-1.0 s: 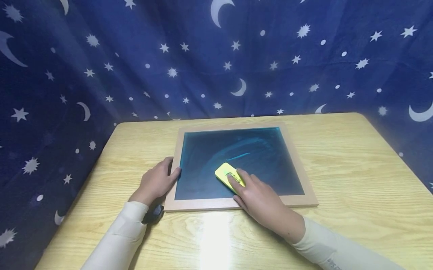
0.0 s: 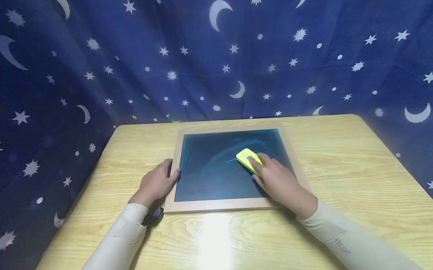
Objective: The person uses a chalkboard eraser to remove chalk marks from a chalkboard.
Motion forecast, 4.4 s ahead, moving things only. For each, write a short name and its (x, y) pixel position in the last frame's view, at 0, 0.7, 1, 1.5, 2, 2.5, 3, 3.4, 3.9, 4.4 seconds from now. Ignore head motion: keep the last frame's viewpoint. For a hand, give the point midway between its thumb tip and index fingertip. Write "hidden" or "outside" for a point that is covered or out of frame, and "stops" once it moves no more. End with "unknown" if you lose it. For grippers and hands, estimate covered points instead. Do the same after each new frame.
yellow chalkboard eraser: (250, 160) (259, 157) (256, 157) (246, 158) (229, 167) (217, 180) (219, 178) (233, 168) (252, 160) (259, 157)
right hand: (253, 168) (263, 164) (258, 165) (248, 167) (232, 177) (223, 190) (225, 188) (237, 178) (256, 168) (263, 165)

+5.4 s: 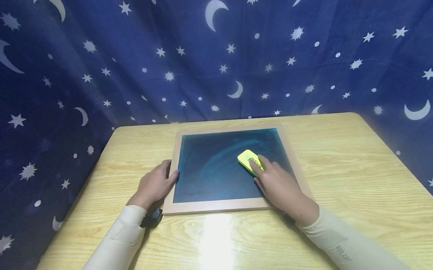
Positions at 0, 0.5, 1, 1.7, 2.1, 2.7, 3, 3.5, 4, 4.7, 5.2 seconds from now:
yellow chalkboard eraser: (250, 161) (242, 169) (242, 168) (249, 163) (252, 161) (253, 161) (253, 160) (253, 158) (259, 153) (276, 144) (284, 141)
right hand: (254, 171) (246, 179) (246, 178) (253, 172) (257, 170) (258, 170) (257, 168) (258, 166) (263, 162) (280, 150) (289, 147)

